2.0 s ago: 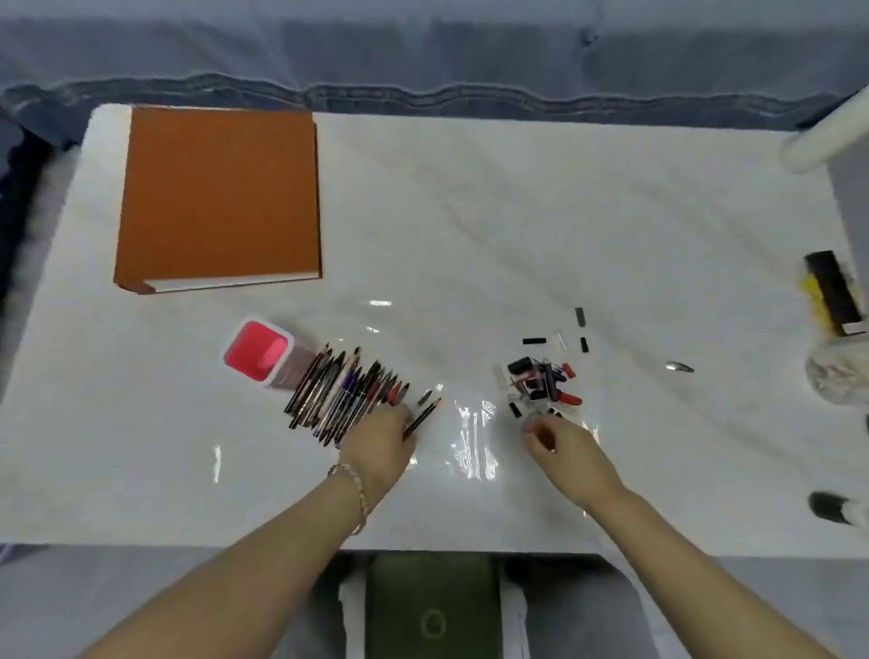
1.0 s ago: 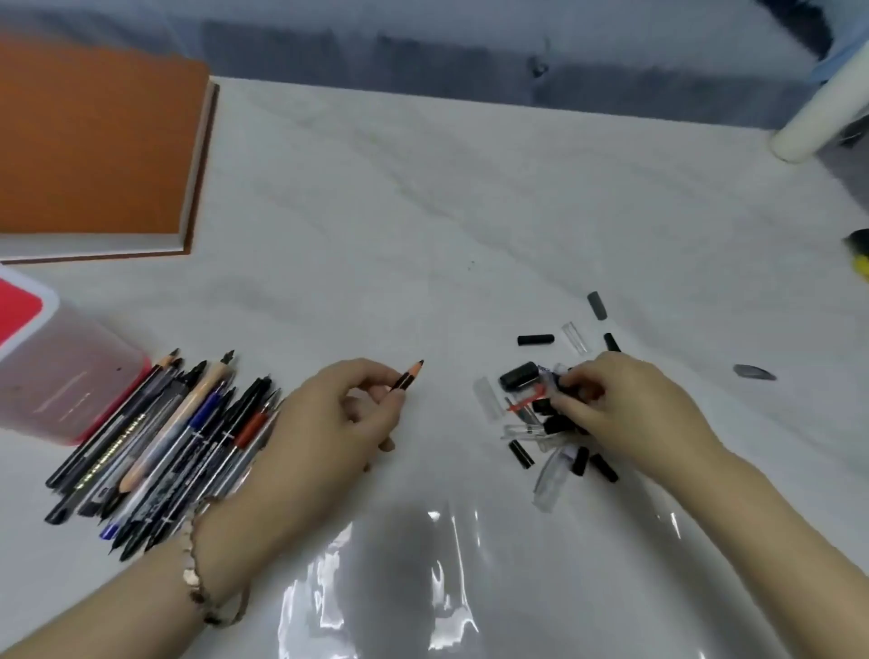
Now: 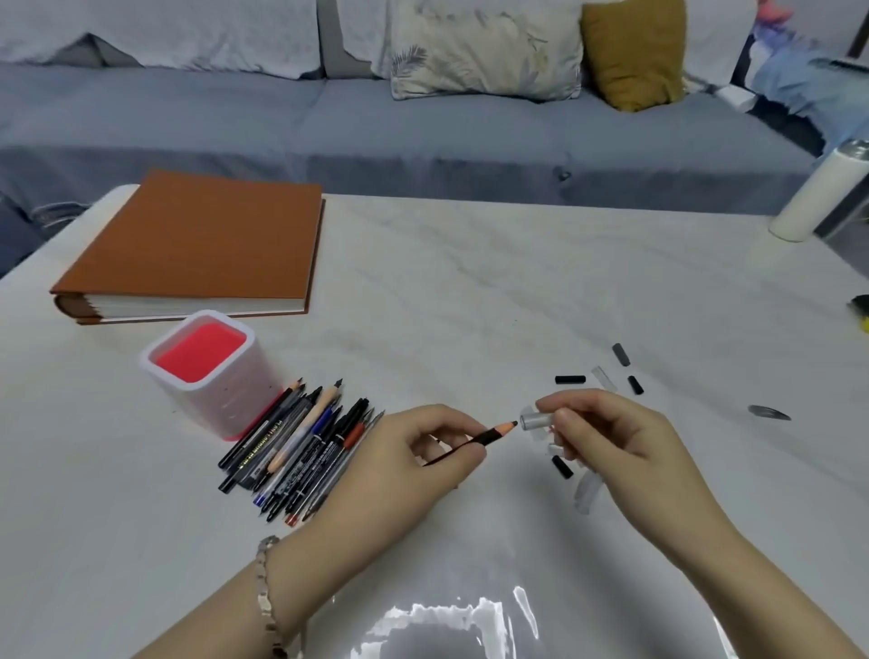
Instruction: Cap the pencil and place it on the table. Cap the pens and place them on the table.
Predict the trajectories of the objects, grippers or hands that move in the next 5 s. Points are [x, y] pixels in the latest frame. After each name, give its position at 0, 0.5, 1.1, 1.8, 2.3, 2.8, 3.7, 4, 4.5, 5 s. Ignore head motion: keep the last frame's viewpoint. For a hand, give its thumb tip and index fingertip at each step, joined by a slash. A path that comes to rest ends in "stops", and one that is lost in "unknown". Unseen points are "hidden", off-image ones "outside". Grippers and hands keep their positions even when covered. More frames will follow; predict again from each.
black pencil: [459, 450] [439, 436] [497, 462] [477, 458] stops
clear pencil cap: [536, 420] [506, 430] [530, 416] [480, 406] stops
clear slim pen: hidden hidden [413, 458] [442, 438] [436, 440] [453, 434] [469, 431] [466, 434] [463, 449] [459, 417]
short clear pen cap: hidden hidden hidden hidden hidden [560, 437] [530, 404] [513, 417] [495, 428] [516, 404]
left hand: [484, 443]/[499, 436] [487, 450]/[495, 436] [419, 451]/[407, 442] [446, 439]/[449, 441] [439, 440]/[442, 441] [457, 434]/[461, 435] [475, 438]/[478, 438] [482, 439]/[486, 443] [478, 455]/[483, 463] [452, 435]/[431, 438]
right hand: [549, 412]/[531, 410] [511, 413]/[497, 411] [522, 392]/[523, 419] [585, 450]/[577, 451] [557, 447]/[549, 437] [561, 455]/[552, 450] [535, 397]/[519, 405] [518, 405]/[504, 416] [517, 433]/[481, 420] [531, 391]/[521, 406]

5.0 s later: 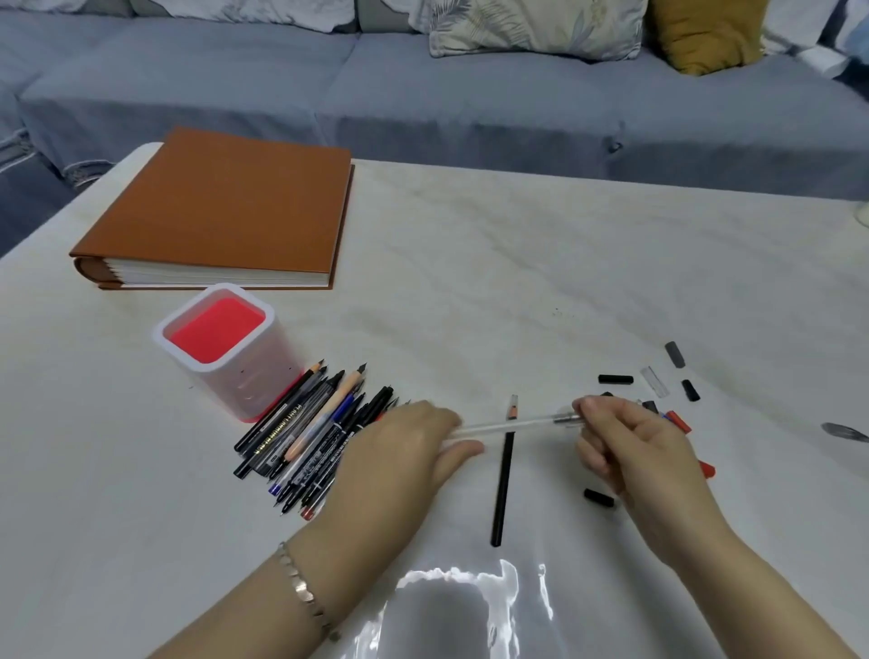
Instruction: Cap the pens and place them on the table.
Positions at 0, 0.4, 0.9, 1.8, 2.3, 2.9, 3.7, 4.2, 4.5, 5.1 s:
clear slim pen: [500, 427] [469, 477] [476, 462] [493, 426] stops
short clear pen cap: [568, 417] [503, 420] [496, 415] [483, 405] stops
translucent gray gel pen: [415, 452] [418, 451] [467, 427] [510, 444] [525, 464] [508, 458] [519, 459] [509, 452] [496, 444] [496, 448]
narrow clear cap: [654, 380] [654, 380] [656, 379] [616, 425] [597, 443] [610, 469] [620, 473] hidden hidden hidden
frosted pen cap: hidden hidden hidden hidden hidden hidden [682, 467] [649, 416] [642, 410] [617, 428]
left hand: [487, 442]/[462, 441] [417, 444]/[405, 444] [471, 421]/[467, 421] [507, 447]/[519, 442] [529, 479]/[536, 452] [503, 462]/[514, 471] [520, 458]/[532, 459] [509, 460]/[525, 453] [500, 456]/[516, 442] [503, 466]/[523, 433]
right hand: [579, 397]/[568, 413] [498, 386]/[500, 397] [659, 368]/[664, 364] [624, 424]/[604, 412] [596, 434]/[584, 433] [594, 470]/[574, 456] [679, 456]/[673, 463] [648, 408]/[631, 377] [644, 424]/[621, 384] [602, 416]/[590, 417]

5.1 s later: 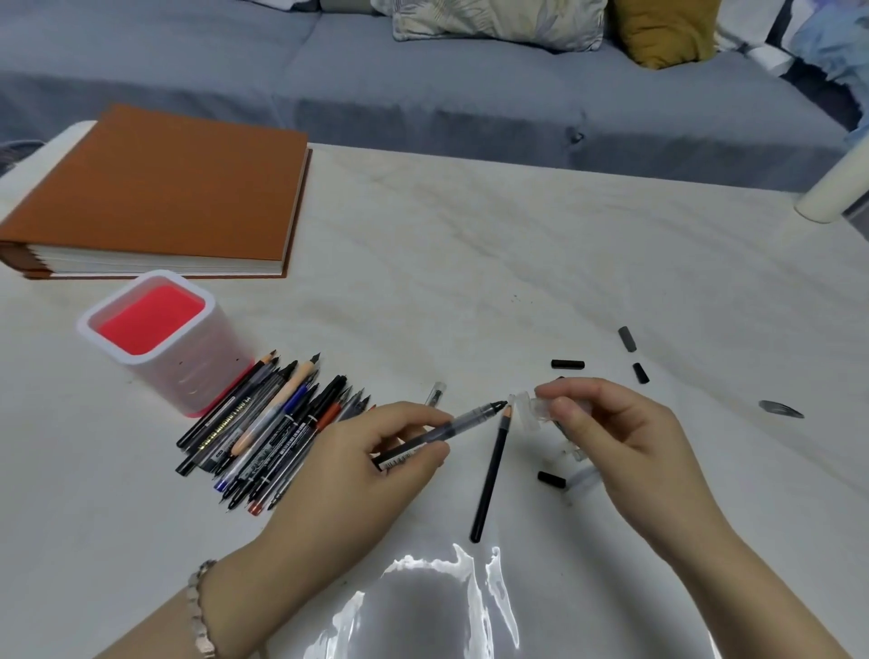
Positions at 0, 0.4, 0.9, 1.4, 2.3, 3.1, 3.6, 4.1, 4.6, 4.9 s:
translucent gray gel pen: [439, 433] [451, 460] [449, 487] [447, 422] stops
frosted pen cap: [550, 408] [530, 438] [497, 474] [476, 388] stops
red twin-tip marker: [370, 419] [370, 419] [370, 419] [365, 436] [446, 423] [477, 440] [495, 449] [450, 389] [448, 408] [449, 425]
large red marker cap: [642, 437] [642, 437] [642, 437] [642, 437] [585, 404] [520, 437] [530, 450] [393, 363] [391, 436] [385, 449]
small red marker cap: [630, 404] [630, 404] [630, 404] [630, 404] [630, 404] [630, 404] [630, 404] [627, 397] [572, 390] [544, 399]
left hand: [447, 451]/[467, 418] [463, 477]/[472, 428] [439, 475]/[441, 511] [342, 477]/[345, 474] [460, 420]/[479, 389] [485, 441]/[481, 443] [507, 443]/[512, 456] [437, 367]/[436, 372] [442, 415]/[460, 401] [441, 436]/[467, 424]
right hand: [546, 399]/[532, 399] [502, 429]/[485, 422] [468, 480]/[457, 472] [506, 389]/[504, 361] [566, 402]/[560, 399] [500, 435]/[490, 438] [509, 442]/[501, 445] [629, 396]/[622, 381] [576, 383]/[573, 377] [547, 392]/[536, 388]

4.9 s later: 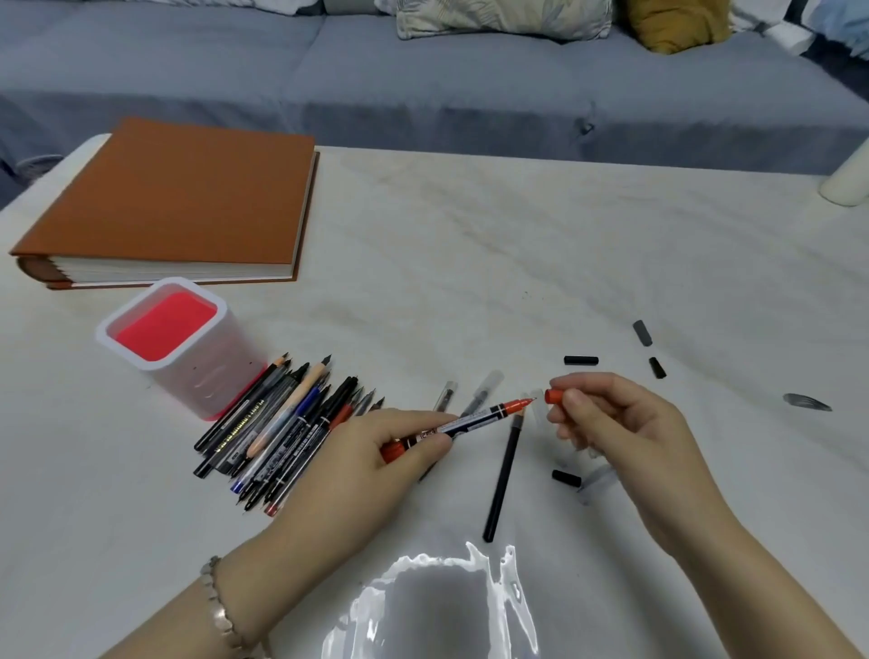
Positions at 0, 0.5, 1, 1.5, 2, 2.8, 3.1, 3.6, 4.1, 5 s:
red twin-tip marker: [459, 425] [470, 440] [471, 469] [449, 457] [476, 457] stops
large red marker cap: [395, 450] [403, 463] [419, 475] [437, 488] [458, 504] stops
small red marker cap: [555, 397] [536, 426] [536, 442] [542, 416] [509, 405] stops
silver-labeled rollerball pen: [375, 406] [375, 406] [375, 406] [375, 406] [372, 418] [441, 426] [445, 444] [444, 457] [445, 483] [454, 438]
long charcoal pen cap: [609, 399] [609, 399] [609, 399] [609, 399] [609, 399] [610, 386] [566, 419] [545, 433] [515, 471] [499, 406]
gray twin-tip pen: [331, 442] [331, 442] [331, 442] [331, 442] [331, 442] [331, 442] [331, 442] [331, 442] [331, 442] [366, 425]
left hand: [451, 436]/[477, 424] [475, 447]/[489, 423] [470, 470]/[485, 487] [435, 467]/[435, 445] [319, 518]/[340, 480] [443, 432]/[463, 423] [451, 454]/[462, 444] [459, 467]/[472, 445] [490, 484]/[494, 481] [321, 510]/[341, 473]
right hand: [558, 390]/[546, 386] [538, 419]/[517, 420] [542, 432]/[514, 440] [519, 405]/[506, 427] [506, 395]/[510, 373] [590, 385]/[570, 366] [545, 424]/[532, 418] [533, 444]/[508, 420] [493, 479]/[479, 469] [504, 418]/[483, 403]

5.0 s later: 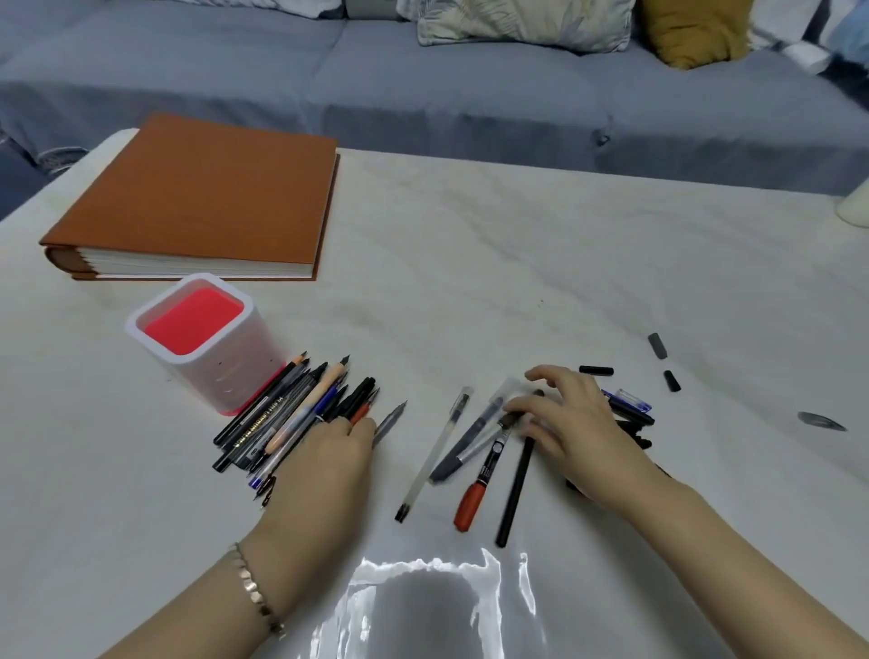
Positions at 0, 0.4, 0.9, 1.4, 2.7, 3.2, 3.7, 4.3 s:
silver-labeled rollerball pen: [481, 443] [497, 453] stops
gray twin-tip pen: [384, 427] [424, 420] [462, 415] [503, 439] [493, 450] [494, 416] [454, 413] [495, 412]
gray pen cap: hidden hidden [587, 413] [596, 419] [517, 441] hidden hidden hidden
left hand: [336, 509]/[357, 472] [414, 432]/[424, 427] [460, 422]/[489, 414] [491, 453]/[512, 429] [490, 447]/[503, 440] [463, 417]/[477, 414] [426, 416]/[460, 410] [458, 417]/[494, 408]
right hand: [521, 424]/[500, 409] [598, 422]/[592, 430] [580, 411]/[586, 419] [589, 424]/[564, 412] [499, 468]/[486, 442] [632, 465]/[614, 457] [670, 452]/[651, 442] [658, 391]/[644, 386]

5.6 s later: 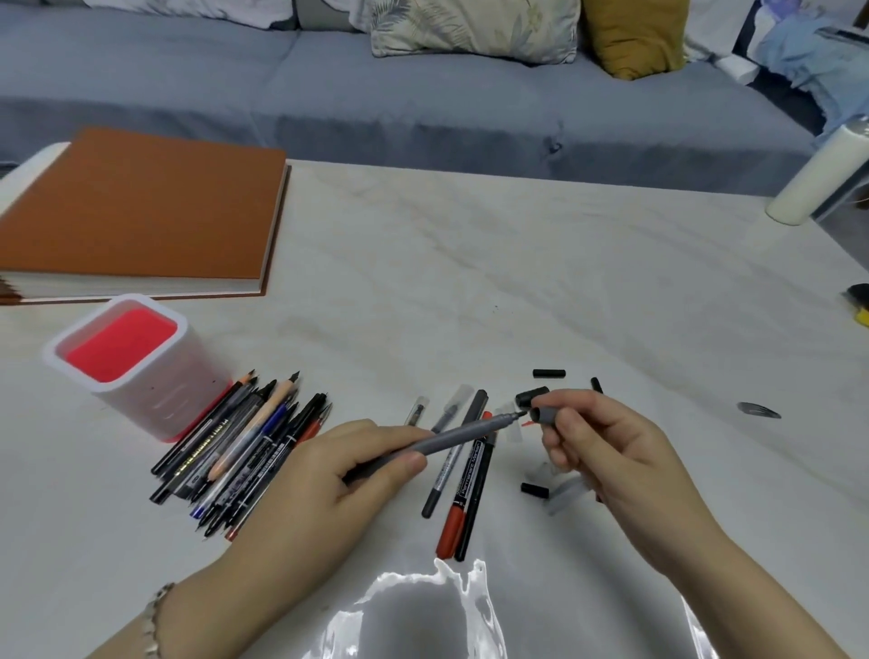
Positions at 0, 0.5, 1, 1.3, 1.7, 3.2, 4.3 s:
gray twin-tip pen: [437, 443] [322, 468] hidden hidden [395, 466] [417, 452] [417, 452]
gray pen cap: [358, 473] [343, 479] [346, 499] [348, 511] [389, 496] [406, 502] hidden
short gray pen cap: [545, 416] [519, 425] [490, 459] [485, 465] [487, 407] [461, 403] [461, 403]
clear pen with red grip: [281, 470] [281, 470] [281, 470] [281, 470] [306, 431] [366, 458] [422, 472]
clear cap with red clip: hidden hidden hidden hidden hidden [535, 415] [493, 445]
left hand: [426, 469]/[454, 433] [411, 469]/[435, 424] [419, 466]/[432, 453] [427, 485]/[442, 474] [265, 549]/[281, 512] [379, 445]/[400, 433] [438, 475]/[449, 459]
right hand: [549, 409]/[528, 410] [513, 418]/[503, 424] [523, 466]/[473, 444] [456, 496]/[433, 462] [455, 417]/[459, 415] [552, 425]/[560, 432] [498, 427]/[452, 438]

